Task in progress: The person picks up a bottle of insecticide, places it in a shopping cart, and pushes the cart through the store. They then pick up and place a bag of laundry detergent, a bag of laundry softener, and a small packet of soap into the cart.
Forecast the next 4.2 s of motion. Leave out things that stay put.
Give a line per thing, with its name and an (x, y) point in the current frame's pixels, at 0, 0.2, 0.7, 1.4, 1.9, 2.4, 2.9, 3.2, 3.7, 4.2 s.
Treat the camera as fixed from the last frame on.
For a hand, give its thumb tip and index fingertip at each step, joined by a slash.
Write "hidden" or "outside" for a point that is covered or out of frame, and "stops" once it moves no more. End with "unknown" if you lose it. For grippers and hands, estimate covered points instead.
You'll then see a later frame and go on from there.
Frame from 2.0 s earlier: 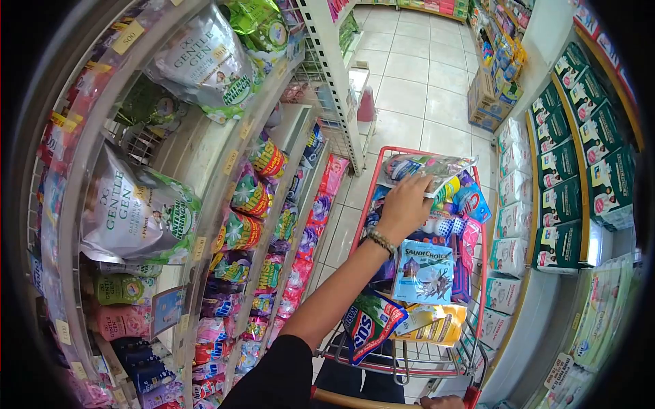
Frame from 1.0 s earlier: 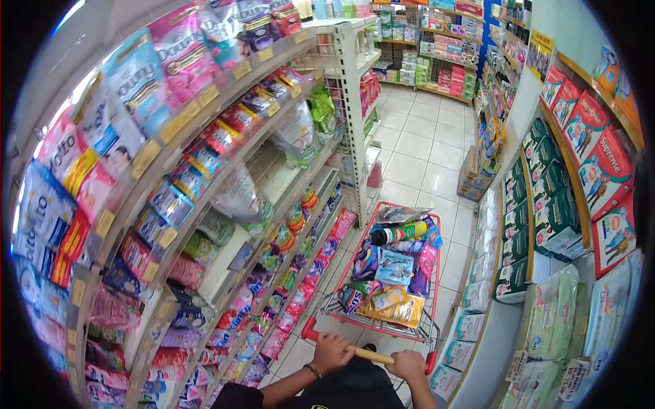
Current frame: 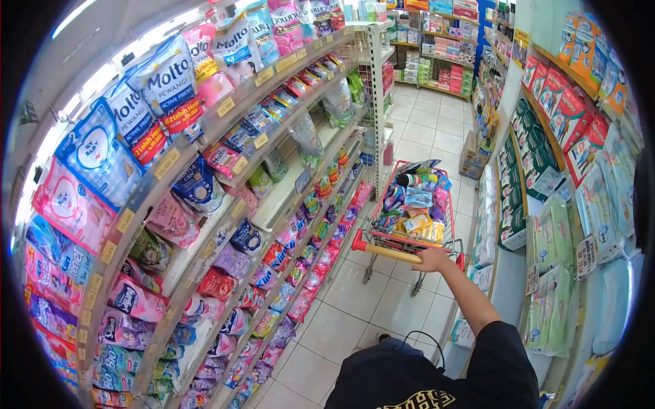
red shopping cart: (414, 213) (414, 211) (414, 214) (407, 233) (399, 266) (390, 311) (379, 340) (368, 335) (350, 367) outside
left hand: (320, 403)/(309, 402) (327, 400)/(318, 399) outside outside outside outside outside outside outside outside
right hand: (411, 268)/(420, 260) (402, 267)/(412, 265) (411, 267)/(415, 263) (407, 287)/(412, 285) (398, 318)/(406, 312) (386, 353)/(396, 345) (344, 359)/(351, 356) (356, 348)/(363, 342) (343, 384)/(350, 376) outside

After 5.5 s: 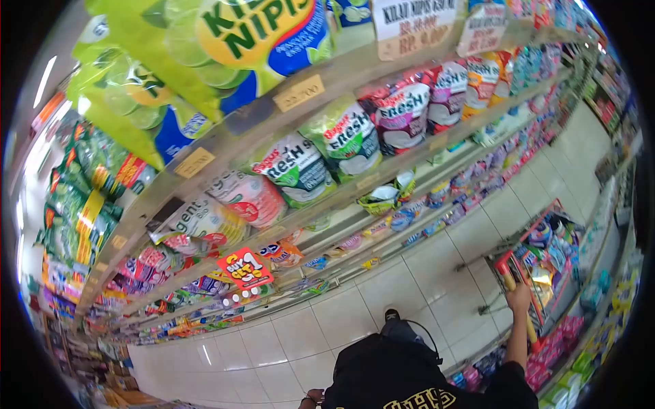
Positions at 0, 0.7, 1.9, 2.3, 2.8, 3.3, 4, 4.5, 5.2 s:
red shopping cart: (538, 266) (509, 302) (455, 365) (455, 363) (449, 408) (449, 408) (449, 408) (449, 408) (456, 397)
small lime-green and blue pouch: hidden (376, 204) (376, 204) (376, 204) (376, 204) (391, 196) (381, 214) (410, 361) (462, 386)
left hand: (325, 392)/(326, 389) (295, 343)/(293, 340) (360, 343)/(357, 326) (359, 343)/(352, 324) (376, 265)/(362, 242) (385, 211)/(384, 186) (384, 229)/(373, 211) (406, 358)/(406, 347) (385, 392)/(390, 385)
right hand: (512, 293)/(515, 291) (452, 333)/(457, 331) (376, 386)/(385, 375) unknown

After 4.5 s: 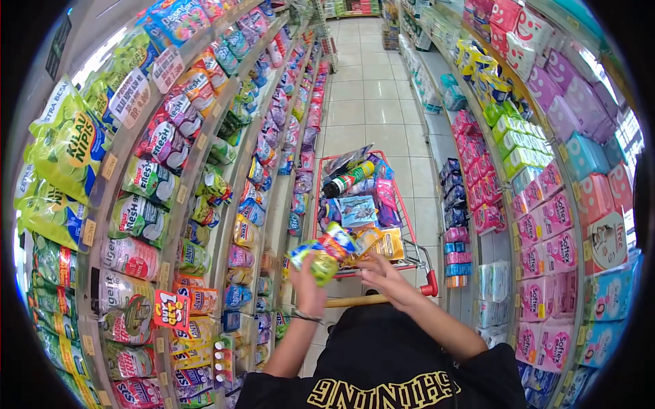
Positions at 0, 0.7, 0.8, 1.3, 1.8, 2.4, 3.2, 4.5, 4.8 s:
small lime-green and blue pouch: (323, 254) (412, 230) (408, 226) (390, 225) (388, 226) (387, 220) (391, 226) stops
left hand: (313, 253)/(307, 250) (358, 296)/(353, 288) (358, 298)/(354, 292) (361, 301)/(356, 295) (361, 301)/(357, 296) (361, 302)/(356, 297) (358, 302)/(352, 290) outside/(439, 312) (312, 351)/(382, 312)
right hand: (365, 272)/(365, 256) (411, 222)/(416, 216) (406, 218)/(413, 212) (388, 222)/(392, 212) (384, 223)/(400, 201) (380, 233)/(394, 207) (404, 248)/(405, 251) (400, 354)/(423, 335) (399, 328)/(361, 280)

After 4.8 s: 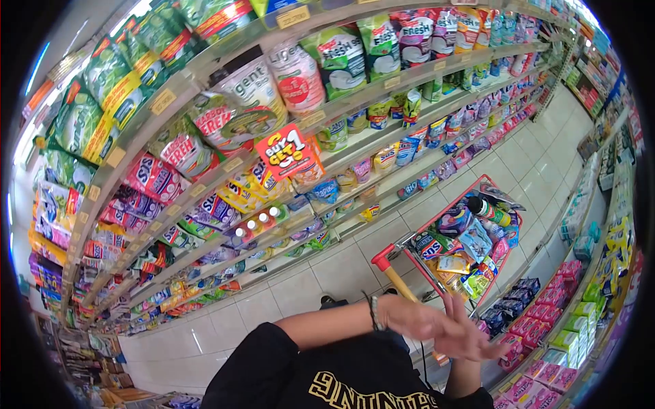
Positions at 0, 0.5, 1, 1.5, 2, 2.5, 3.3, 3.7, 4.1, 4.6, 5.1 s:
red shopping cart: (463, 245) (463, 245) (457, 251) (465, 245) (464, 246) (452, 253) (412, 289) (400, 296) (377, 309) (362, 317) (342, 333)
left hand: (420, 330)/(472, 344) (368, 333)/(353, 353) (249, 344)/(245, 340) (269, 379)/(271, 375) (263, 378)/(265, 375) (254, 383)/(256, 384) (228, 357)/(229, 355) (224, 364)/(224, 360) (222, 383)/(221, 380) (212, 385)/(214, 379) (178, 342)/(181, 341)
right hand: (451, 363)/(471, 304) (339, 380)/(344, 339) (398, 321)/(417, 299) (400, 313)/(414, 313) (408, 313)/(420, 308) (390, 322)/(400, 317) (323, 344)/(332, 340) (312, 352)/(320, 350) (279, 360)/(291, 360) (263, 360)/(272, 361) (252, 369)/(257, 371)

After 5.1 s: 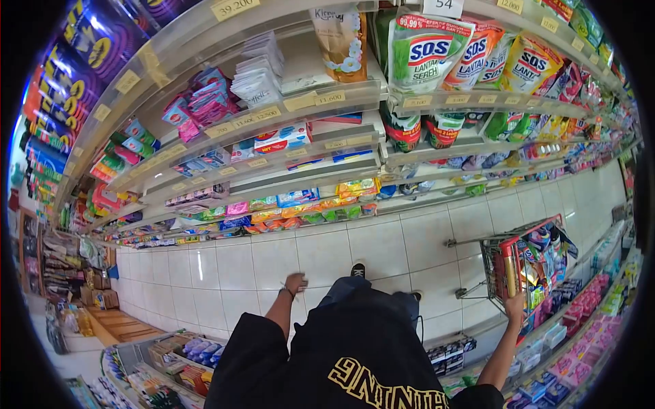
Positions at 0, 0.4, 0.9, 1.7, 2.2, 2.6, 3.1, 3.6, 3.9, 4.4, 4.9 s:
red shopping cart: (530, 266) (510, 278) (502, 285) (499, 285) (502, 281) (502, 281) (502, 281) (502, 281) (502, 281) (502, 281) (509, 283)
blue and white Ekonomi soap packet: (298, 197) (298, 197) (300, 197) (292, 202) (298, 211) (338, 241) (457, 302) (515, 319) (527, 297) (521, 302) (516, 303)
left hand: (304, 276)/(305, 274) (294, 206)/(300, 207) (291, 196)/(293, 201) (286, 208)/(287, 206) (291, 226)/(296, 216) (312, 257)/(324, 248) (452, 296)/(459, 286) (516, 315)/(519, 309) (526, 290)/(525, 288) (514, 308)/(517, 296) (477, 324)/(484, 322)
right hand: (506, 294)/(510, 296) (480, 318)/(484, 318) (459, 332)/(466, 330) (458, 333)/(470, 325) (316, 218)/(315, 222) (342, 247)/(341, 234) (456, 306)/(463, 294) (516, 321)/(522, 316) (528, 307)/(536, 301) (516, 308)/(528, 307) (504, 306)/(525, 295)

